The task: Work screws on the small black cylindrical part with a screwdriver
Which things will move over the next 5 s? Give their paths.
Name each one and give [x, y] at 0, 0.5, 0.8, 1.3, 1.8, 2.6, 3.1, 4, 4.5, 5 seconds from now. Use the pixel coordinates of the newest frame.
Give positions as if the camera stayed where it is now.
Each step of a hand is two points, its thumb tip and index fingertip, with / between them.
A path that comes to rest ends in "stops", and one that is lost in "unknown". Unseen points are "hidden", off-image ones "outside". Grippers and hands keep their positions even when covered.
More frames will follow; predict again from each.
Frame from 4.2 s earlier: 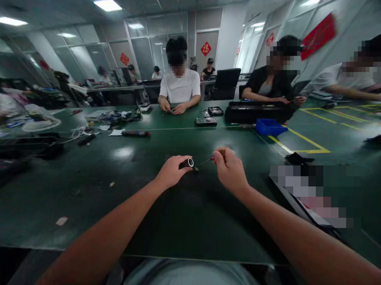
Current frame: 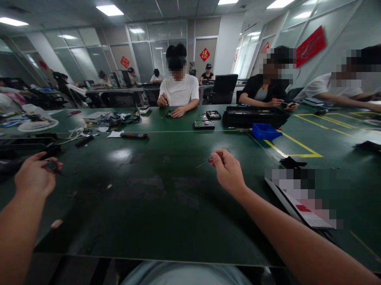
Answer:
small black cylindrical part with silver rim: [51, 165] [154, 156] [188, 167] [183, 168] stops
left hand: [60, 160]/[54, 154] [154, 153]/[159, 144] [189, 174]/[193, 161] [186, 173]/[190, 163] [188, 172]/[191, 162] [188, 173]/[191, 162] stops
right hand: [213, 154]/[210, 158] [214, 152]/[211, 157] [214, 153]/[211, 156] [213, 155]/[210, 157] [208, 158]/[205, 158] [205, 165]/[201, 163] [204, 162]/[201, 158] [207, 160]/[205, 157] [214, 151]/[211, 158] [208, 156]/[206, 160]

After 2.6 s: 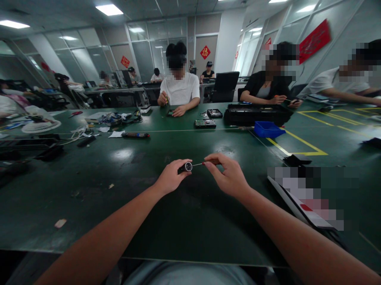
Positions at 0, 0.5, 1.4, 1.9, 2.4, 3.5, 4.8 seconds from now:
small black cylindrical part with silver rim: [186, 167] [186, 168] [187, 168] [189, 168] [188, 169] [188, 170] [180, 160]
left hand: [190, 172]/[193, 161] [191, 173]/[194, 162] [191, 173]/[194, 162] [191, 173]/[195, 163] [192, 174]/[195, 163] [192, 175]/[194, 164] [189, 159]/[188, 160]
right hand: [207, 164]/[203, 162] [207, 161]/[203, 157] [209, 159]/[207, 157] [216, 150]/[213, 157] [210, 155]/[208, 159] stops

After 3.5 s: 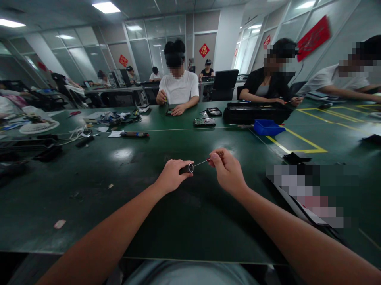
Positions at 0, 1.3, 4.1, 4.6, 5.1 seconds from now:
small black cylindrical part with silver rim: [188, 169] [180, 159] hidden hidden [75, 155]
left hand: [192, 174]/[194, 163] [189, 158]/[188, 159] unknown

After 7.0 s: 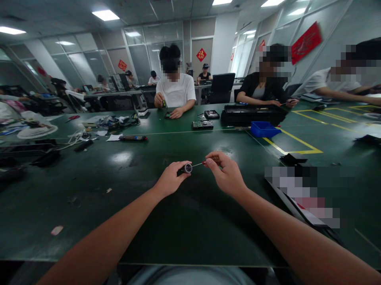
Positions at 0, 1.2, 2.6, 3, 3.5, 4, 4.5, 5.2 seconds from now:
right hand: [207, 159]/[205, 159] [205, 160]/[203, 165] [214, 152]/[210, 156] [210, 153]/[208, 160] [203, 161]/[210, 167] [206, 158]/[203, 165] [207, 159]/[205, 158] [216, 150]/[213, 156]

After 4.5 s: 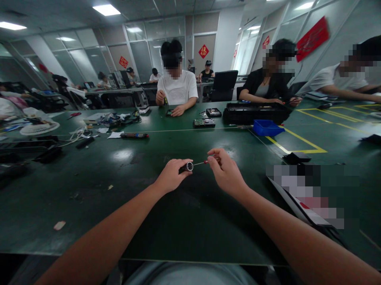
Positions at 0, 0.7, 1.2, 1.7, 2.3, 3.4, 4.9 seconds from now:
right hand: [209, 157]/[207, 156] [218, 148]/[215, 154] [209, 153]/[213, 164] [209, 161]/[205, 161] [211, 156]/[206, 154] [211, 153]/[208, 157] [213, 154]/[210, 157]

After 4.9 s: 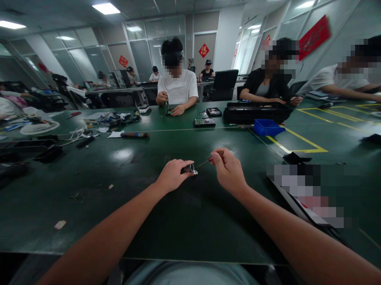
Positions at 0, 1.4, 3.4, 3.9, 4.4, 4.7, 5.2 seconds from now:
small black cylindrical part with silver rim: [189, 168] [190, 167] hidden hidden hidden [129, 150] [189, 168]
left hand: [193, 173]/[194, 162] [195, 170]/[195, 171] unknown

